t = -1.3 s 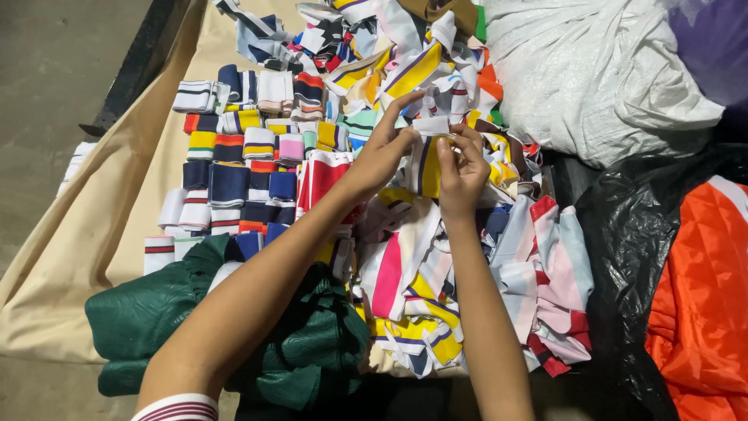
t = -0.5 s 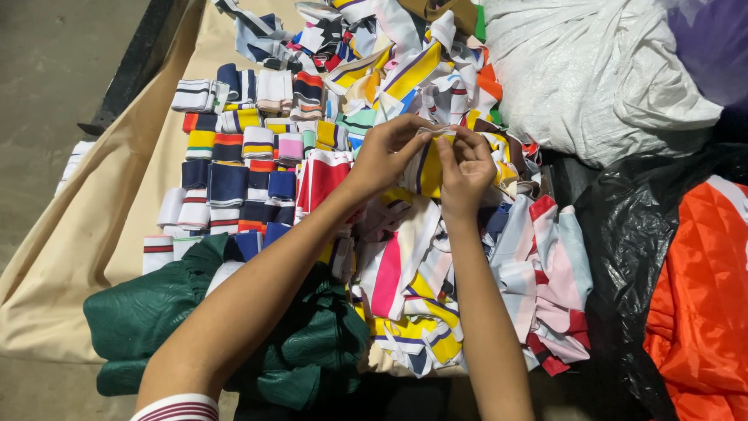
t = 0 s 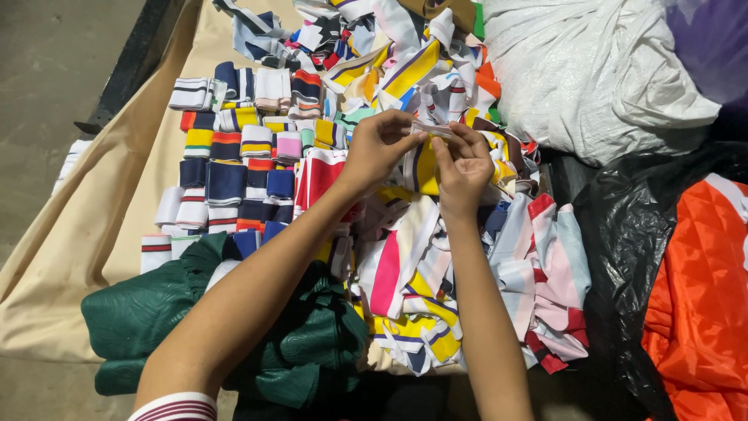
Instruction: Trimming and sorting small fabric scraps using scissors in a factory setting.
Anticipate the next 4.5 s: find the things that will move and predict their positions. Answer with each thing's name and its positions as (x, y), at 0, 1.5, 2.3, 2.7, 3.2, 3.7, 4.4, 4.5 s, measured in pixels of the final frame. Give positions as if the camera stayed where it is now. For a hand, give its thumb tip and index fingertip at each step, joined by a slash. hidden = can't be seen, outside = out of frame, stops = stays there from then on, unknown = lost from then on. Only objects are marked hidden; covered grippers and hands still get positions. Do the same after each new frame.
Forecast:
yellow, white and navy striped fabric strip: (425, 158) (426, 157) (427, 165) (421, 166) (419, 157) (406, 149) (411, 207) (409, 203)
left hand: (431, 135)/(425, 121) (431, 137)/(432, 121) (418, 150)/(437, 119) (430, 145)/(437, 133) (428, 167)/(422, 131) (423, 137)/(432, 118) (426, 219)/(430, 213) (421, 219)/(425, 210)
right hand: (434, 136)/(453, 123) (435, 140)/(450, 126) (441, 139)/(433, 144) (442, 151)/(443, 153) (435, 141)/(440, 148) (466, 166)/(463, 173) (443, 236)/(455, 213) (440, 227)/(455, 209)

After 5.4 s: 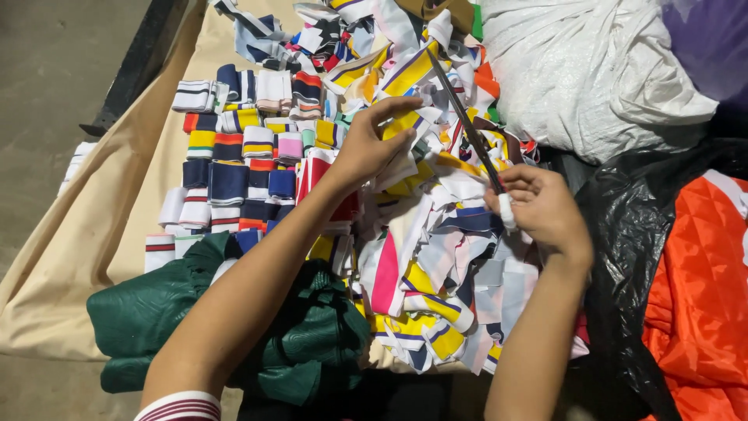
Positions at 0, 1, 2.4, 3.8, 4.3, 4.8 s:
yellow, white and navy striped fabric strip: (401, 131) (384, 113) (390, 131) stops
large scissors with red and white wrapped handles: (482, 152) (447, 182) (442, 189) stops
left hand: (412, 133)/(422, 96) (404, 110)/(401, 78) (410, 146)/(415, 104) (413, 149)/(417, 104) (411, 150)/(417, 104) (410, 154)/(417, 104)
right hand: (487, 198)/(496, 179) (456, 240)/(455, 234) (454, 242)/(459, 243) stops

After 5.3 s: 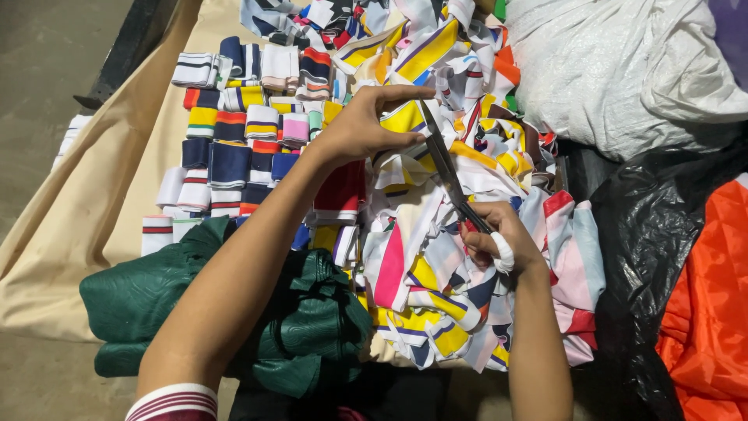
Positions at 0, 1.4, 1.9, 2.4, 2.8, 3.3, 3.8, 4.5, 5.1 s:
yellow, white and navy striped fabric strip: (403, 119) (408, 119) (410, 121) (412, 121) (415, 123) (415, 124) (419, 128) (422, 133) (426, 139)
left hand: (423, 141)/(434, 87) (432, 134)/(442, 85) (435, 136)/(445, 87) (435, 139)/(441, 89) (437, 138)/(442, 88) (435, 142)/(443, 92) (441, 145)/(447, 95) (441, 149)/(451, 100) (445, 157)/(457, 106)

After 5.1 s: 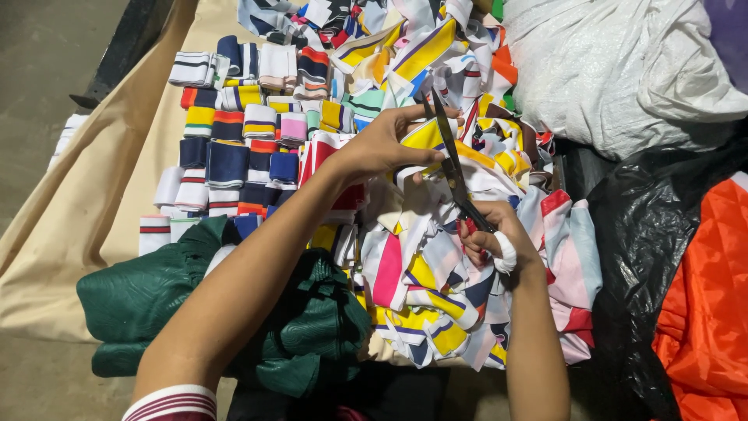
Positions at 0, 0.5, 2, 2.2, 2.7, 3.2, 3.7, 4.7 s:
yellow, white and navy striped fabric strip: (423, 139) (426, 144) (414, 151) (420, 159) (464, 138) (441, 140) (429, 127) (437, 147)
large scissors with red and white wrapped handles: (456, 178) (455, 179) (444, 194) (446, 197) (450, 207) stops
left hand: (442, 157)/(454, 106) (445, 166)/(456, 118) (429, 135)/(457, 83) (437, 124)/(460, 69) (459, 162)/(449, 104) (403, 99)/(415, 83) (424, 100)/(445, 94) (434, 126)/(457, 118)
right hand: (467, 236)/(463, 237) (470, 241)/(462, 240) (448, 227)/(461, 208) (399, 189)/(408, 182) (477, 148)/(465, 164) (536, 166)/(476, 132) (510, 148)/(488, 148) (445, 163)/(438, 178)

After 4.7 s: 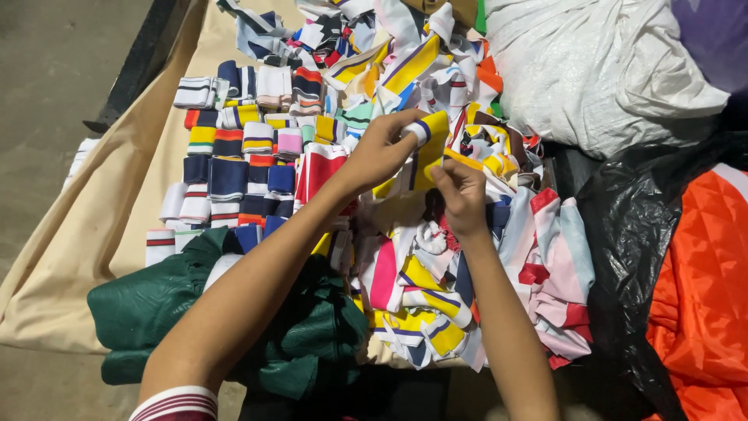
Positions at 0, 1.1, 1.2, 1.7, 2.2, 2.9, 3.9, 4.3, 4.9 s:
yellow, white and navy striped fabric strip: (424, 152) (409, 143) (409, 138) (421, 153) (421, 148) (418, 142) (418, 125) (420, 123) (424, 123)
left hand: (419, 132)/(441, 124) (407, 112)/(397, 103) (415, 126)/(393, 103) (429, 121)/(404, 135) (441, 176)/(403, 123) (428, 169)/(392, 117) (438, 158)/(402, 111) (444, 159)/(408, 111) (454, 163)/(414, 107)
right hand: (433, 167)/(428, 182) (421, 163)/(418, 162) (422, 164)/(422, 165) (437, 153)/(440, 156) (437, 151)/(444, 155) (442, 152)/(451, 143) (468, 146)/(442, 160) (454, 149)/(434, 164) (461, 150)/(441, 172)

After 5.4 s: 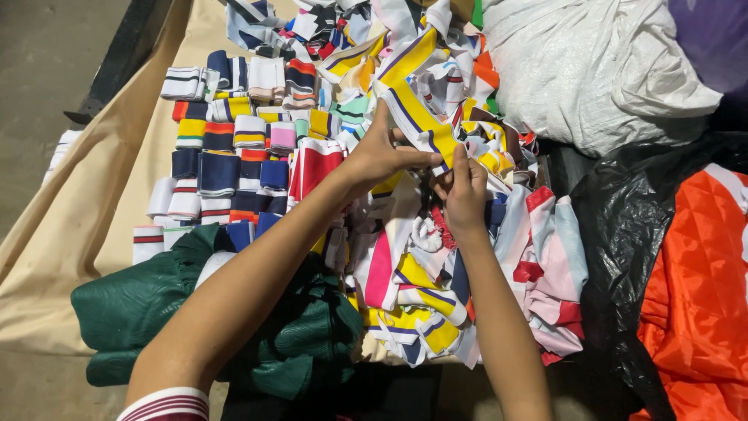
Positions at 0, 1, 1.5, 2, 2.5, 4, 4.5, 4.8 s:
yellow, white and navy striped fabric strip: (421, 124) (421, 127) (403, 128) (412, 126) (445, 150) (449, 154) (438, 150) (445, 152)
left hand: (446, 160)/(406, 104) (449, 165)/(405, 106) (375, 84)/(365, 77) (321, 72)/(336, 63) (438, 137)/(457, 113) (422, 147)/(414, 138) (429, 144)/(425, 140) (436, 155)/(433, 147)
right hand: (466, 148)/(448, 182) (459, 153)/(437, 180) (451, 164)/(458, 164) (485, 152)/(468, 154) (441, 162)/(422, 174) (481, 151)/(476, 142) (445, 154)/(433, 171) (446, 155)/(432, 170)

